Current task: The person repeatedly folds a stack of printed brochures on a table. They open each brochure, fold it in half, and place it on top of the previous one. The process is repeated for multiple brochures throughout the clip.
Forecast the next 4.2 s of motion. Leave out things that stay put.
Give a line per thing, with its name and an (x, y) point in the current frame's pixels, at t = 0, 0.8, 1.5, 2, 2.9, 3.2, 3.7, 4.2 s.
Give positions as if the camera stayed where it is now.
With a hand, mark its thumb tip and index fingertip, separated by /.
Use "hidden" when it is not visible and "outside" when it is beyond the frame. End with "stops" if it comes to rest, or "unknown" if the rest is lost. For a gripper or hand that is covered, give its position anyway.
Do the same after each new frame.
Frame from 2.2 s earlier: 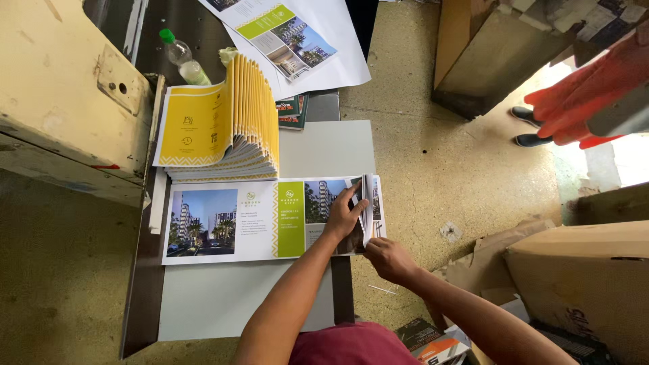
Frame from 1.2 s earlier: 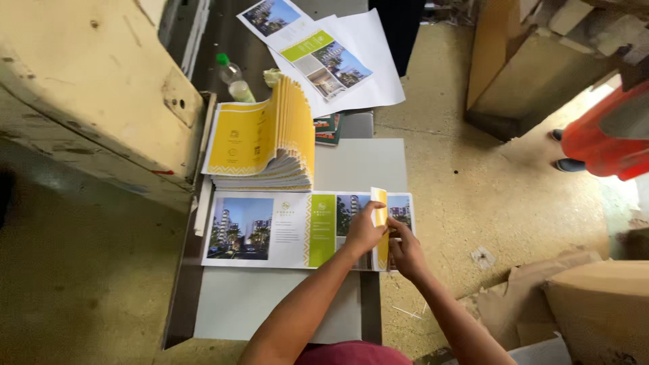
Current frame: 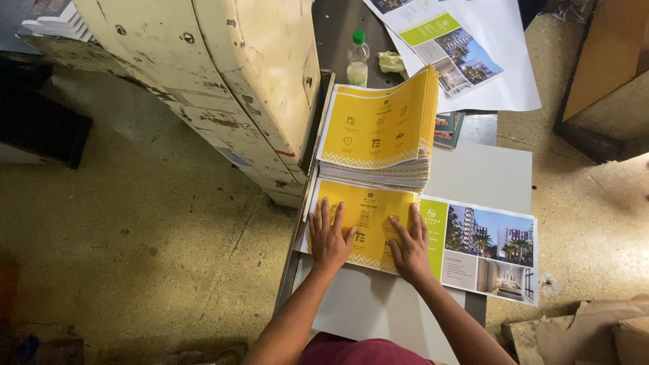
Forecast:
yellow and white printed brochure: (363, 225) (364, 226) (365, 226) (372, 225) (383, 126) stops
yellow and white printed brochure: (472, 248) (472, 248) (472, 248) (472, 248) (418, 237) (407, 234) (398, 229) (403, 234)
left hand: (355, 226)/(341, 203) (366, 233)/(341, 201) (365, 231)/(341, 200) (346, 222)/(325, 202) (353, 235)/(340, 211) (469, 234)/(469, 235) (536, 253)/(533, 252) (545, 248)/(521, 226)
right hand: (391, 239)/(389, 218) (410, 227)/(436, 202) (402, 283)/(440, 237) (415, 251)/(415, 249) (518, 232)/(519, 232) (533, 300)/(537, 302) (529, 296)/(527, 304) (513, 299)/(512, 301)

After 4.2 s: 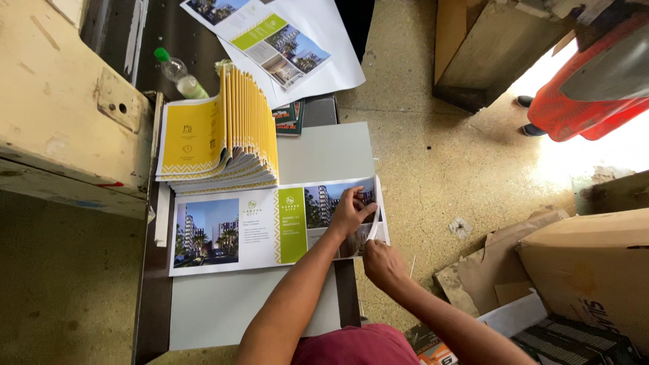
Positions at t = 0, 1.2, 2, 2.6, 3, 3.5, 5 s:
yellow and white printed brochure: (276, 226) (274, 226) (274, 225) (274, 226) (274, 225) (275, 225) (232, 230)
left hand: (374, 203)/(360, 188) (352, 199)/(361, 183) (368, 199)/(360, 183) (357, 202)/(366, 190) (369, 199)/(364, 188) (362, 206)/(367, 192) (211, 235)/(186, 220)
right hand: (369, 255)/(371, 257) (370, 253)/(373, 257) (371, 254)/(373, 257) (375, 254)/(377, 256) (373, 253)/(374, 255) (372, 253)/(373, 256) (256, 234)/(251, 215)

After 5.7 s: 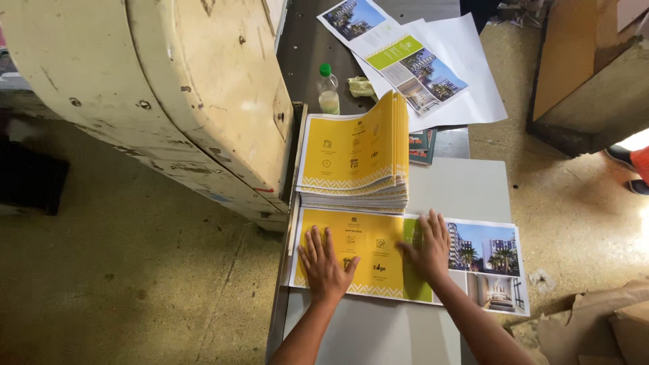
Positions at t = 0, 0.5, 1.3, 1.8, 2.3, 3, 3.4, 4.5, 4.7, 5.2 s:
yellow and white printed brochure: (350, 252) (348, 252) (377, 221) (347, 146) (356, 150) stops
yellow and white printed brochure: (469, 266) (469, 266) (469, 266) (469, 266) (404, 259) (419, 264) (408, 260) (414, 263) (415, 263) (423, 265)
left hand: (359, 256)/(327, 228) (359, 255)/(326, 228) (328, 254)/(305, 235) (342, 263)/(318, 239) (397, 256)/(405, 235) (550, 234)/(533, 247) (506, 245)/(496, 224) (518, 265)/(523, 266) (524, 271)/(532, 260) (530, 257)/(504, 237)
right hand: (396, 243)/(421, 216) (397, 275)/(429, 232) (441, 260)/(444, 260) (393, 159)/(397, 135) (522, 290)/(527, 295) (498, 321)/(545, 289) (499, 309)/(529, 274) (532, 310)/(532, 309) (533, 310)/(528, 322) (508, 311)/(502, 309)

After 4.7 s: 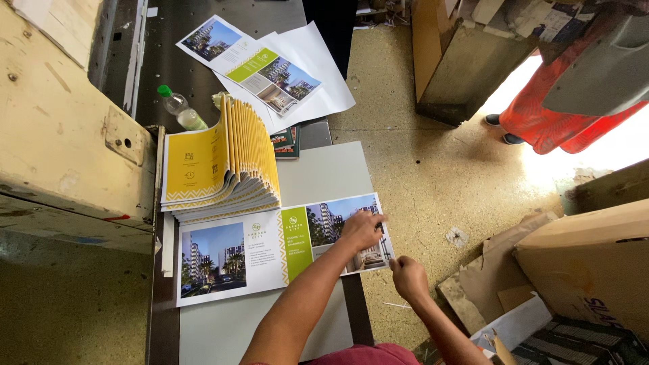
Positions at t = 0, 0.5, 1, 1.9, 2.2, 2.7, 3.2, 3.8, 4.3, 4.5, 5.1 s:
yellow and white printed brochure: (282, 248) (285, 247) (285, 243) (282, 243) (283, 242) (283, 242) (283, 243) (279, 244) (262, 247) (233, 253) (222, 256)
left hand: (380, 229)/(388, 218) (377, 215)/(361, 205) (369, 212)/(358, 201) (355, 213)/(359, 192) (368, 212)/(358, 197) (367, 210)/(358, 195) (361, 213)/(352, 201) (365, 220)/(369, 214) (248, 253)/(248, 237) (213, 265)/(207, 246) (225, 261)/(199, 243)
right hand: (392, 260)/(392, 272) (372, 267)/(370, 268) (377, 265)/(378, 267) (377, 266)/(383, 268) (376, 266)/(379, 267) (377, 266)/(379, 267) (377, 266)/(381, 267) (384, 239)/(395, 249) (305, 252)/(298, 232) (275, 258)/(268, 237) (261, 260)/(252, 240)

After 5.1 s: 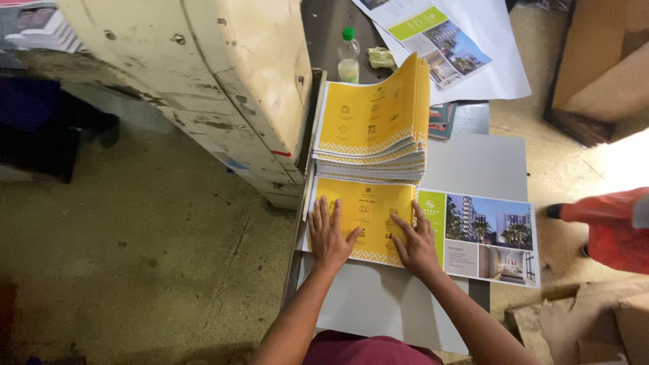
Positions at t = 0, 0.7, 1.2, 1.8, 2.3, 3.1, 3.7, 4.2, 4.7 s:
yellow and white printed brochure: (361, 222) (362, 224) (362, 223) (360, 221) (417, 151) (368, 119) stops
yellow and white printed brochure: (475, 238) (475, 238) (475, 238) (475, 238) (475, 238) (475, 238) (408, 228) (406, 229) (419, 232)
left hand: (362, 228)/(338, 202) (363, 229)/(338, 198) (365, 228)/(338, 199) (362, 228)/(336, 199) (332, 227)/(321, 193) (335, 242)/(330, 220) (446, 252)/(445, 238) (525, 234)/(536, 236) (544, 233)/(516, 204)
right hand: (394, 237)/(392, 216) (412, 194)/(440, 174) (408, 250)/(441, 215) (411, 241)/(426, 233) (473, 190)/(477, 191) (470, 142)/(479, 136) (521, 276)/(538, 285) (520, 275)/(536, 292) (516, 276)/(515, 293)

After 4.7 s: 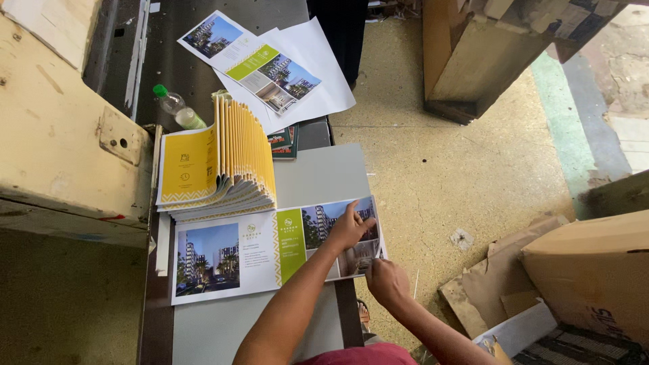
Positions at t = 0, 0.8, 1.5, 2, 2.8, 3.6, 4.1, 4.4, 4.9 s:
yellow and white printed brochure: (278, 249) (276, 248) (275, 247) (275, 248) (274, 248) (220, 257) (210, 258) stops
left hand: (374, 220)/(357, 199) (363, 217)/(354, 209) (362, 216)/(354, 200) (364, 217)/(354, 199) (364, 223)/(364, 215) (196, 263)/(192, 246) (206, 262)/(182, 247) (209, 262)/(185, 245) (222, 256)/(190, 237)
right hand: (371, 263)/(373, 279) (370, 275)/(374, 277) (369, 274)/(373, 277) (370, 274)/(373, 276) (379, 260)/(390, 265) (263, 259)/(256, 238) (256, 259)/(249, 243) (255, 260)/(248, 243) (260, 279)/(252, 241)

